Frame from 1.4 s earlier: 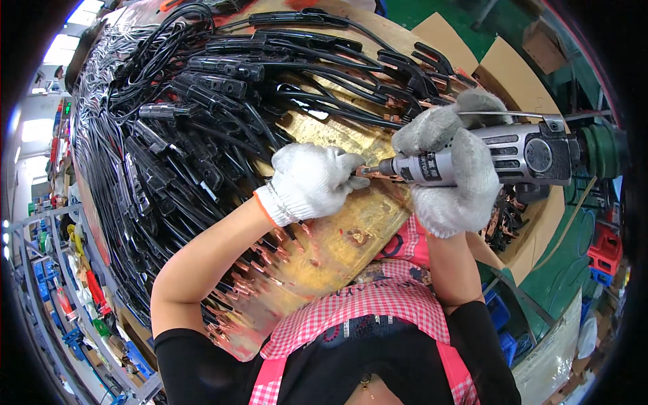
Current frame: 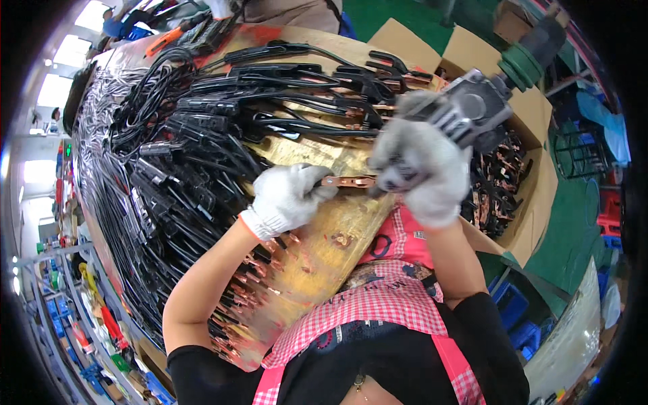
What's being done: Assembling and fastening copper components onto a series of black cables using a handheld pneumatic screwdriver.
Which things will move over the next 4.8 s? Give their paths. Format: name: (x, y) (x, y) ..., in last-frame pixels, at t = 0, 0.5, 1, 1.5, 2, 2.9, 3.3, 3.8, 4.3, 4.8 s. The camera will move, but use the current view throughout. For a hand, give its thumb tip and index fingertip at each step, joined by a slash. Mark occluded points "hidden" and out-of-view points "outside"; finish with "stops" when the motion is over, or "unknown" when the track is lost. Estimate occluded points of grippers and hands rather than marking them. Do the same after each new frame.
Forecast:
grey pneumatic screwdriver: (461, 116) (506, 184) (496, 192) stops
copper clamp with attached black cable: (354, 182) (375, 161) (375, 150) stops
copper clamp with black lever: hidden hidden hidden hidden (476, 189) (420, 193) (385, 199) (358, 211) (361, 189) (357, 192)
black cable with copper tip: hidden hidden hidden (270, 161) (299, 190) (291, 168) (293, 175) (293, 177) (294, 182) (297, 186)
left hand: (331, 188)/(323, 179) (338, 172)/(341, 160) (319, 210)/(322, 192) (270, 173)/(276, 170) (322, 198)/(323, 190) (327, 179)/(330, 174) (330, 184)/(329, 178) (331, 185)/(329, 179) (329, 188)/(327, 184) (328, 195)/(326, 190)
right hand: (424, 118)/(407, 112) (490, 194)/(507, 188) (433, 177)/(448, 184) (424, 175)/(439, 171) (489, 174)/(488, 166) (404, 197)/(425, 167) (383, 206)/(385, 184) (363, 225)/(364, 204) (360, 200)/(356, 179) (354, 203)/(350, 182)

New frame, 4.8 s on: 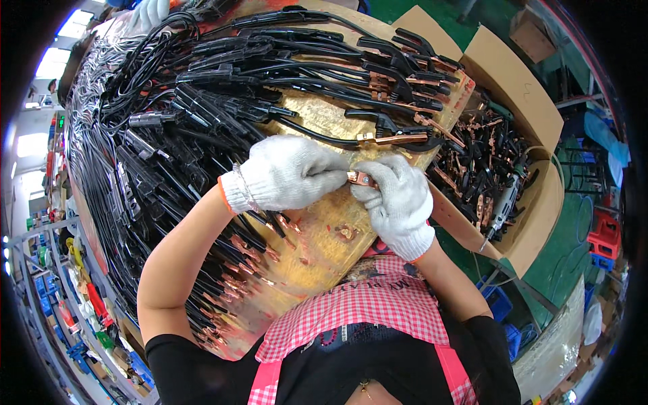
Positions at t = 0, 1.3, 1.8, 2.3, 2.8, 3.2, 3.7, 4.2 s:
grey pneumatic screwdriver: (506, 201) (506, 201) (506, 199) (506, 197) (499, 154) (491, 126) (480, 140) (472, 147)
copper clamp with black lever: (367, 180) (341, 181) (367, 182) (374, 178) (374, 160) (376, 163) (374, 165) (380, 165)
black cable with copper tip: (302, 167) (285, 170) (294, 173) (293, 165) (294, 162) (294, 160) (267, 143) (264, 142)
left hand: (336, 181)/(333, 175) (313, 186)/(308, 179) (330, 197)/(331, 168) (345, 185)/(343, 162) (346, 170)/(340, 151) (339, 171)/(333, 157) (346, 174)/(342, 157) (349, 171)/(343, 155)
right hand: (361, 192)/(361, 168) (339, 192)/(336, 167) (476, 158)/(501, 144) (520, 173)/(520, 174) (561, 115)/(539, 105) (462, 97)/(447, 95) (448, 137)/(434, 86) (442, 149)/(425, 94)

